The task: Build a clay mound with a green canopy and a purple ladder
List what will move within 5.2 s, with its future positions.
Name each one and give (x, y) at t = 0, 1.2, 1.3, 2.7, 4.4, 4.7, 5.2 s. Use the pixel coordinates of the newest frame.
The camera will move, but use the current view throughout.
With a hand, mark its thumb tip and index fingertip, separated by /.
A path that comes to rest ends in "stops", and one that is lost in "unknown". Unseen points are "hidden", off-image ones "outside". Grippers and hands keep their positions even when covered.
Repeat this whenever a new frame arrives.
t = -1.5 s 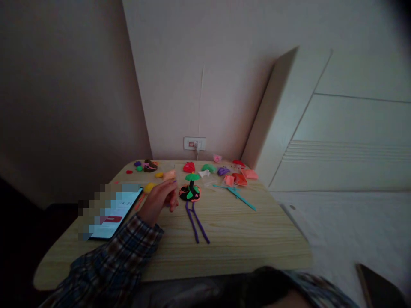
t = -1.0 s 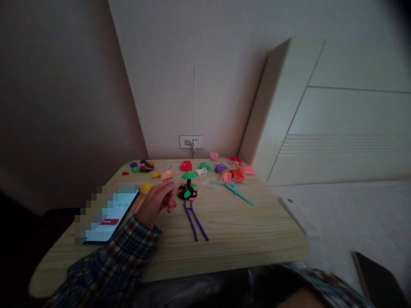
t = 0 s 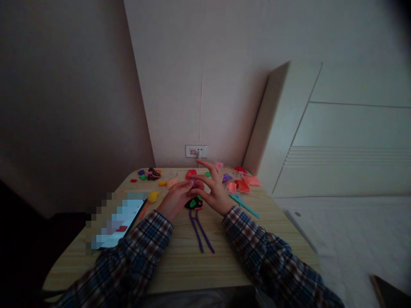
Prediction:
purple clay lump: (193, 182) (174, 211) stops
left hand: (195, 182)/(199, 185) (195, 191)/(194, 191) (191, 186)/(189, 187) (187, 195)/(183, 197) unknown
right hand: (191, 190)/(189, 178) (195, 192)/(195, 184) (197, 190)/(196, 181) (207, 193)/(205, 190) (203, 224)/(204, 215) (204, 231)/(201, 218) (205, 235)/(200, 223)

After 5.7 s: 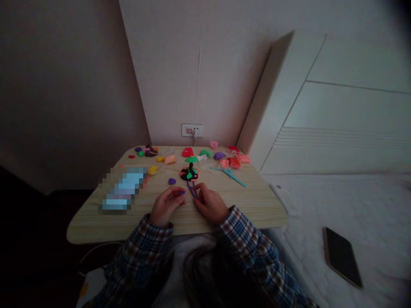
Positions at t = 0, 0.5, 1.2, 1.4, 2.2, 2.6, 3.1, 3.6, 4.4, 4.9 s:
small purple clay piece: (182, 192) (183, 194) (183, 194) (184, 195) (189, 200) (190, 201) (191, 202) (191, 201) hidden hidden
left hand: (187, 196)/(184, 192) (186, 192)/(186, 194) (188, 197)/(186, 194) (189, 198)/(187, 194) (192, 200)/(188, 200) (193, 201)/(188, 197) (194, 202)/(188, 204) (195, 204)/(190, 202) (186, 193)/(187, 197) (185, 193)/(186, 197)
right hand: (195, 201)/(193, 191) (197, 202)/(192, 191) (196, 206)/(188, 196) (194, 208)/(186, 199) (189, 205)/(189, 198) (190, 204)/(190, 201) (192, 203)/(193, 207) (195, 202)/(194, 204) (200, 194)/(198, 196) (200, 191)/(200, 191)

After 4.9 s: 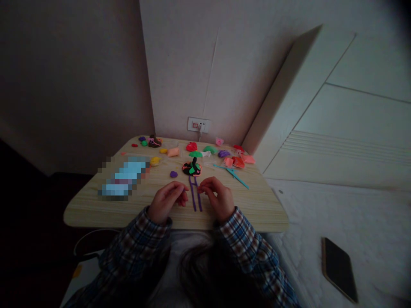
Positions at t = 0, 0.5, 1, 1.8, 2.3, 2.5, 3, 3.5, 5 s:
short purple clay rung: (199, 189) (200, 188) (199, 187) (198, 181) (194, 182) (193, 183) (193, 191) (194, 186) (189, 188)
right hand: (202, 187)/(201, 187) (203, 185)/(200, 189) (202, 186)/(198, 189) (199, 179)/(199, 181) (196, 183)/(193, 184) (197, 184)/(194, 186) (195, 191)/(192, 191) (196, 188)/(193, 189) (191, 186)/(190, 188)

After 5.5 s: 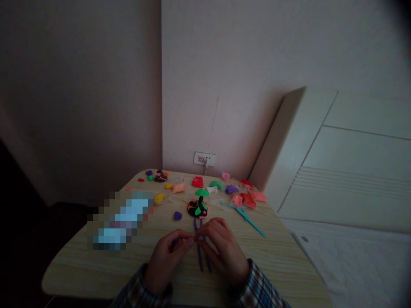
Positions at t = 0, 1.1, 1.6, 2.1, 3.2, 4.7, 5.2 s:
short purple clay rung: (195, 238) (195, 243) (196, 244) (195, 246) (209, 229) (202, 234) (203, 233)
left hand: (194, 239)/(194, 243) (194, 240)/(193, 245) (196, 244)/(194, 248) (199, 244)/(192, 252) (193, 238)/(193, 241) (192, 247)/(200, 234) (193, 250)/(200, 237)
right hand: (199, 240)/(196, 241) (197, 244)/(197, 244) (198, 243)/(197, 246) (197, 247)/(195, 247) (211, 228)/(210, 231) (207, 235)/(206, 236) (207, 235)/(206, 235)

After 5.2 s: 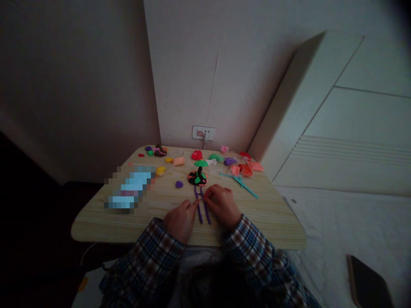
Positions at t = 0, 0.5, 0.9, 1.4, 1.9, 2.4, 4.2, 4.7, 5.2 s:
left hand: (193, 210)/(199, 201) (194, 209)/(199, 201) (193, 208)/(198, 199) (194, 209)/(199, 198) (193, 210)/(199, 200) (193, 207)/(199, 200) (192, 204)/(198, 214) (189, 199)/(189, 203) (194, 204)/(188, 198)
right hand: (205, 199)/(204, 199) (211, 202)/(204, 202) stops

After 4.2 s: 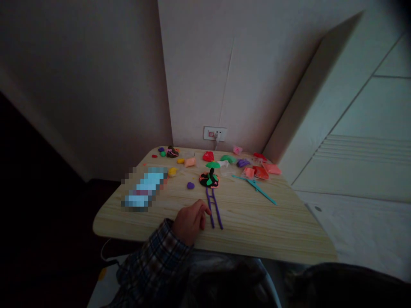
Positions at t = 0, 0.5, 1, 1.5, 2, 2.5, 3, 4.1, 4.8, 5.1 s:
small purple clay piece: hidden hidden hidden (203, 204) (206, 205) (206, 205) (205, 209) (208, 204) (210, 202) (212, 201)
left hand: (204, 205)/(210, 215) (201, 200)/(201, 204) (207, 205)/(200, 199) (209, 207)/(205, 200) (210, 207)/(207, 205) (209, 207)/(207, 204) (214, 214)/(208, 210) (211, 205)/(207, 209) (210, 205)/(209, 206) (213, 209)/(208, 211)

